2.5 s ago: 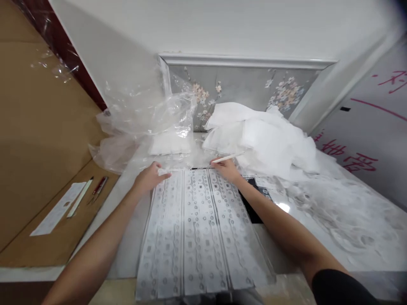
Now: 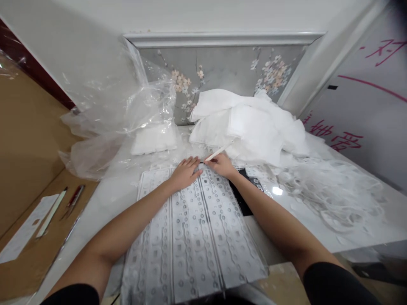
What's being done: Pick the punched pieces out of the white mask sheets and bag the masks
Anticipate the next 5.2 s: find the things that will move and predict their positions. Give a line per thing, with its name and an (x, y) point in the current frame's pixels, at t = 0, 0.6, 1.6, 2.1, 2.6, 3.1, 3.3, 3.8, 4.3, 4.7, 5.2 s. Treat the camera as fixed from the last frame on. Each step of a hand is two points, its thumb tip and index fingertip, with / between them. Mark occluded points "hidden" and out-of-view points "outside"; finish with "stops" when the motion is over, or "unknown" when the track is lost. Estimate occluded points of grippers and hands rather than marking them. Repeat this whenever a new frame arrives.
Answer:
white pen-shaped picking tool: (215, 154) (215, 154) (209, 161) (219, 153) (224, 153) (229, 152) (231, 152) (225, 154) (218, 155) (217, 156) (217, 152)
right hand: (206, 161)/(204, 162) (205, 162)/(203, 163) (204, 163)/(201, 163) (212, 155)/(208, 155) unknown

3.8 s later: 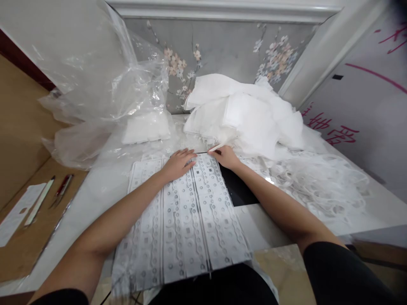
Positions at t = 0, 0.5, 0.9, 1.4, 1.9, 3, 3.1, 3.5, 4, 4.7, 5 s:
white pen-shaped picking tool: (220, 145) (212, 146) (211, 147) (211, 143) (219, 146) (219, 143) (219, 142) (219, 142) (233, 151) (225, 158) (216, 175)
left hand: (195, 162)/(197, 156) (195, 162)/(197, 156) (195, 162)/(196, 156) (195, 165)/(196, 157) (197, 163)/(199, 155) (205, 151)/(206, 154) (205, 151)/(205, 154) (202, 148)/(202, 151) (202, 147)/(199, 143) (208, 176)/(216, 154) (212, 182)/(215, 153)
right hand: (210, 152)/(207, 153) (208, 151)/(208, 151) (209, 151)/(207, 151) (210, 147)/(209, 148) (211, 150)/(209, 150) (212, 150)/(210, 151) (212, 150)/(210, 151) (211, 150)/(210, 151) (213, 157)/(210, 156) (211, 168)/(208, 169) (211, 175)/(207, 173)

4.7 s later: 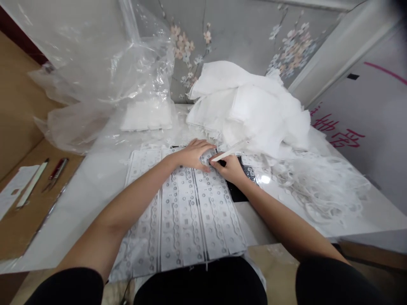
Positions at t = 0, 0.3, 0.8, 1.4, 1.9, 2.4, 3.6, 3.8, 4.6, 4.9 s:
white pen-shaped picking tool: (228, 152) (217, 169) (234, 154) (217, 156) (208, 161) (212, 148) (214, 145) (202, 145) (184, 157) (182, 169)
left hand: (209, 170)/(218, 148) (212, 176)/(217, 147) (200, 176)/(209, 144) (195, 175)/(201, 143) (195, 175)/(202, 143) (185, 176)/(189, 143) (180, 181)/(183, 150) (172, 182)/(179, 150) stops
right hand: (212, 162)/(209, 163) (211, 169)/(208, 167) (213, 154)/(211, 154) (198, 164)/(196, 163) (205, 160)/(201, 160) (192, 161)/(190, 161) (199, 147)/(197, 146) (181, 155)/(179, 154) (167, 167)/(166, 169) (168, 171)/(165, 172)

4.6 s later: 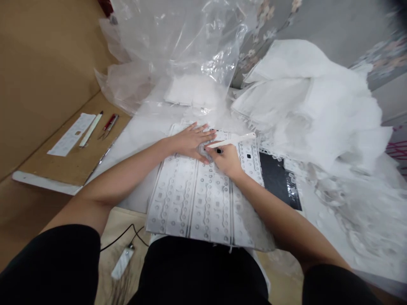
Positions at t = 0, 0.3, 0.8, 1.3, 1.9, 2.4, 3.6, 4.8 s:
stack of punched white mask sheets: (212, 184) (212, 184) (212, 184) (212, 184) (212, 184) (212, 184) (216, 188) (234, 183)
white pen-shaped picking tool: (229, 141) (221, 153) (229, 142) (217, 155) (227, 141) (218, 152) hidden (230, 130)
left hand: (208, 160)/(218, 135) (208, 160)/(218, 135) (208, 160)/(218, 135) (208, 160)/(218, 135) (207, 160)/(218, 135) (207, 160)/(218, 135) (206, 160)/(214, 132) (209, 153)/(212, 130)

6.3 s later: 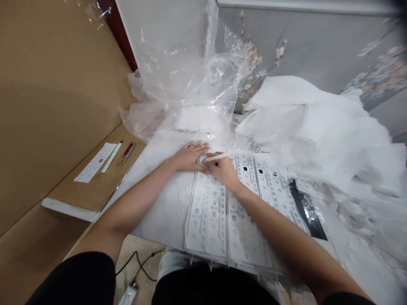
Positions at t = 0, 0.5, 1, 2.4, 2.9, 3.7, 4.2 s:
white pen-shaped picking tool: (222, 156) (222, 156) hidden (228, 149) (239, 144) (241, 165) (236, 169)
left hand: (208, 173)/(211, 148) (209, 173)/(211, 147) (207, 171)/(210, 148) (209, 160)/(207, 146) (209, 157)/(200, 160) (207, 181)/(213, 167) (208, 180)/(217, 162)

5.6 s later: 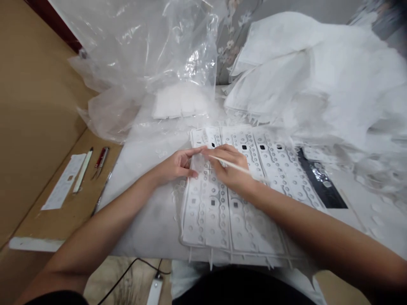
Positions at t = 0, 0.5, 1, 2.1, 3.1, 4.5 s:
white pen-shaped picking tool: (236, 167) (254, 150) (250, 154) (248, 179) (268, 156) (272, 162)
left hand: (201, 176)/(209, 147) (205, 174)/(211, 161) (208, 177)/(210, 171) (207, 171)/(209, 165) (204, 179)/(209, 174) (208, 174)/(208, 173)
right hand: (211, 156)/(201, 156) (221, 164)/(219, 164) (221, 167)/(217, 168) (223, 167)/(211, 166) (238, 167)/(234, 168) (241, 169)/(236, 172)

